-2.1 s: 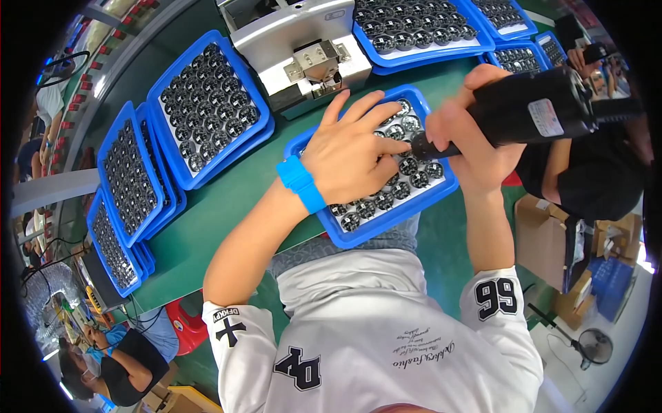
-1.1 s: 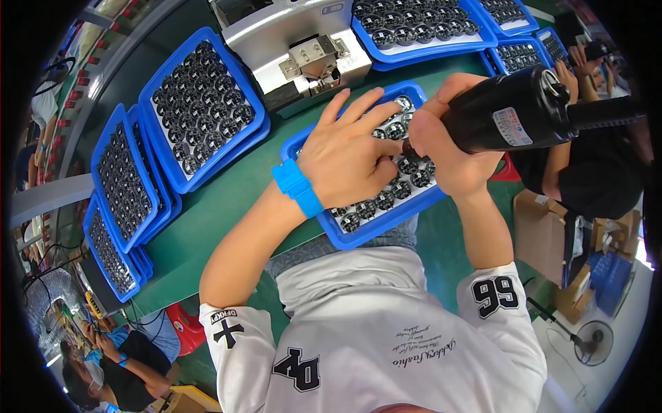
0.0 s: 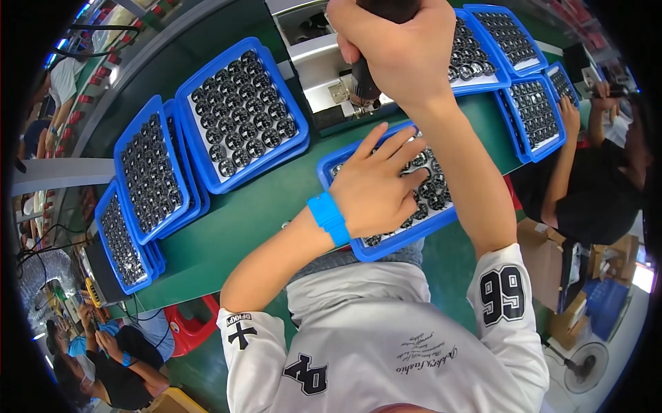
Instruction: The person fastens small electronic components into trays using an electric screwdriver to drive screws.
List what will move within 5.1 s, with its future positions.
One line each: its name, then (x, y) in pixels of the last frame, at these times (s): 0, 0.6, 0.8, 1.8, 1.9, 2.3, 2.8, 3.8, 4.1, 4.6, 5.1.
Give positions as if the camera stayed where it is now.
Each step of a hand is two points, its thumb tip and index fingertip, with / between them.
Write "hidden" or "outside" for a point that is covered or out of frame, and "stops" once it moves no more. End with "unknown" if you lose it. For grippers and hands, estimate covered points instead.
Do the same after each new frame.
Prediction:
black electric screwdriver: (385, 12) (548, 136) (542, 138) (557, 157) (559, 168) (532, 208) (485, 221) (503, 235) (474, 221) (447, 214) (430, 224)
left hand: (409, 198)/(420, 177) (413, 193)/(431, 171) (416, 183)/(437, 170) (414, 178)/(437, 165) (398, 179)/(426, 160) (330, 250)/(345, 224) (352, 238)/(355, 221) (362, 244)/(362, 227) (360, 240)/(362, 222) (363, 238)/(365, 224) (365, 236)/(362, 230)
right hand: (332, 1)/outside (505, 113)/(522, 86) (498, 117)/(516, 94) (511, 130)/(535, 110) (518, 141)/(543, 119) (494, 197)/(519, 155) (457, 208)/(483, 159) (487, 220)/(508, 164) (434, 200)/(460, 146) (393, 191)/(411, 151) (375, 203)/(404, 178)

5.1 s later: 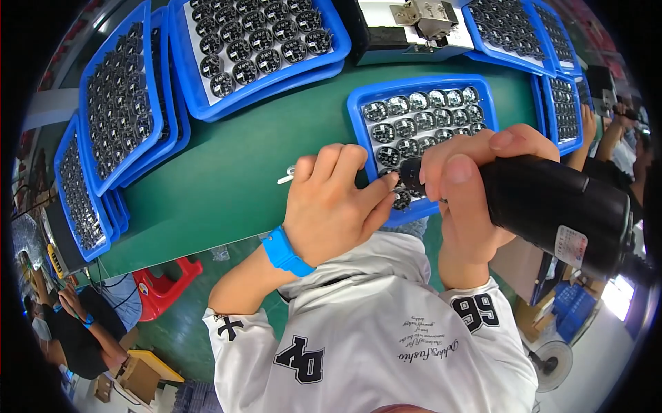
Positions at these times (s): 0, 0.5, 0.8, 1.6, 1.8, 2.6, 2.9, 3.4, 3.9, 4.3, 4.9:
black electric screwdriver: (522, 198) (520, 188) (519, 185) hidden hidden hidden hidden hidden (591, 118) (552, 218) (517, 214)
left hand: (388, 196)/(385, 188) (385, 199)/(391, 183) (388, 195)/(389, 181) (386, 200)/(395, 180) (380, 203)/(391, 180) (402, 143)/(394, 101) (418, 86)/(404, 80) outside (340, 190)/(382, 168) (354, 198)/(390, 179) (366, 194)/(393, 177)
right hand: (450, 156)/(499, 134) (435, 156)/(460, 151) (434, 143)/(477, 126) unknown

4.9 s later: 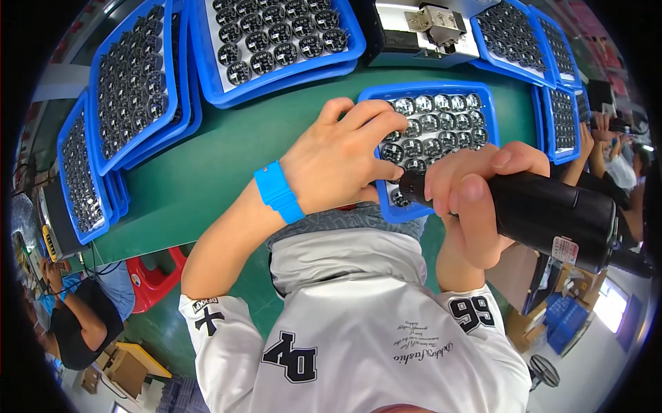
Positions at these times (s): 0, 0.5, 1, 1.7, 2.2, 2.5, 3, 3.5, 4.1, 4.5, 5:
black electric screwdriver: (517, 206) (502, 222) (544, 215) hidden (572, 197) (553, 184) (530, 166) (528, 167) outside (580, 199) (539, 190)
left hand: (369, 191)/(396, 175) (370, 193)/(395, 177) (371, 190)/(387, 177) (368, 198)/(398, 178) (370, 213)/(410, 177) (366, 201)/(412, 168) (398, 179)/(400, 166) (396, 177)/(399, 166) (381, 188)/(406, 165) (375, 195)/(407, 168) (378, 193)/(410, 171)
right hand: (466, 177)/(502, 144) (437, 191)/(483, 177) (487, 182)/(524, 155) unknown

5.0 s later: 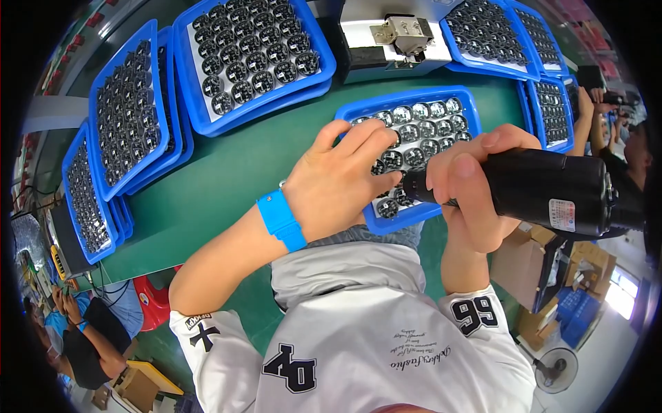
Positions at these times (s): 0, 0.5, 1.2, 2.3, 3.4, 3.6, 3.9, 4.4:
black electric screwdriver: (517, 188) (500, 203) (584, 102) (550, 187) (521, 170) (522, 173) (582, 144) outside
left hand: (366, 206)/(395, 182) (368, 204)/(393, 182) (365, 204)/(393, 177) (386, 197)/(410, 174) (387, 198)/(406, 174) (388, 196)/(408, 173) (386, 194)/(409, 173) (379, 190)/(413, 174)
right hand: (459, 156)/(489, 131) (431, 174)/(462, 165) (603, 88)/(568, 17) (514, 150)/(533, 135) (460, 137)/(487, 129) (462, 138)/(490, 133) (542, 99)/(548, 87) outside

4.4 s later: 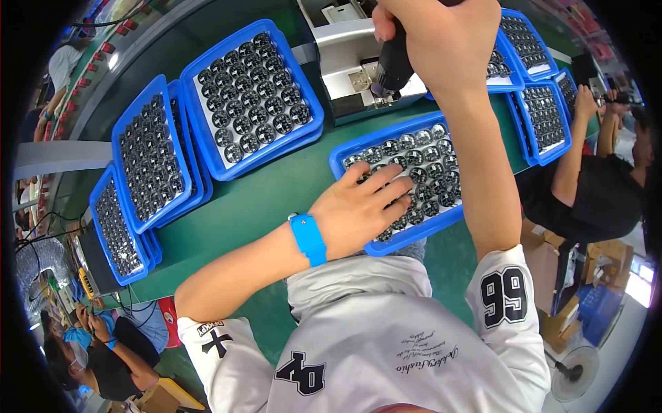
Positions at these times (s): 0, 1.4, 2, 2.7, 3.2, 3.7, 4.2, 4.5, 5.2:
black electric screwdriver: (424, 12) (487, 220) (526, 62) (549, 151) (553, 204) (554, 201) (559, 203) (558, 201) (515, 181)
left hand: (376, 215)/(404, 199) (372, 217)/(401, 200) (377, 217)/(399, 198) (370, 233)/(404, 201) (420, 211)/(423, 193) (427, 205)/(422, 200) (422, 204)/(424, 199) (407, 218)/(412, 198) (408, 220)/(414, 194)
right hand: outside (432, 195)/(463, 187) (485, 17)/(489, 13) (516, 122)/(522, 91) (541, 175)/(553, 157) (546, 176)/(558, 156) (556, 177)/(564, 158) (545, 175)/(553, 151) (475, 150)/(494, 136)

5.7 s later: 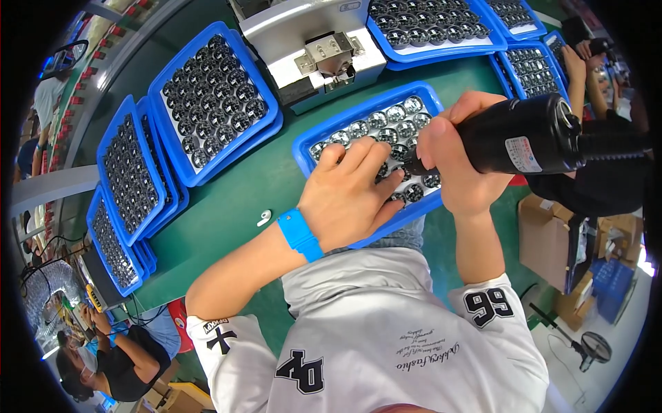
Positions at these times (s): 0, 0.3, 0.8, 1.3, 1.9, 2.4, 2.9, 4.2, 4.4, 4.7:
black electric screwdriver: (494, 139) (496, 129) outside (511, 39) (512, 170) (488, 173) (484, 178) (557, 146) (545, 143) (526, 133)
left hand: (395, 208)/(396, 176) (394, 207)/(396, 176) (394, 207)/(401, 178) (392, 207)/(400, 178) (382, 201)/(396, 175) (383, 200)/(395, 176) (386, 200)/(391, 175) (399, 222)/(413, 178) (410, 209)/(418, 171) (413, 207)/(417, 173)
right hand: (437, 118)/(456, 105) (438, 114)/(455, 91) outside (446, 3)/outside (459, 141)/(479, 114) (429, 145)/(453, 132) (417, 154)/(446, 138) (516, 113)/(535, 88) (496, 114)/(519, 93) (472, 110)/(493, 89)

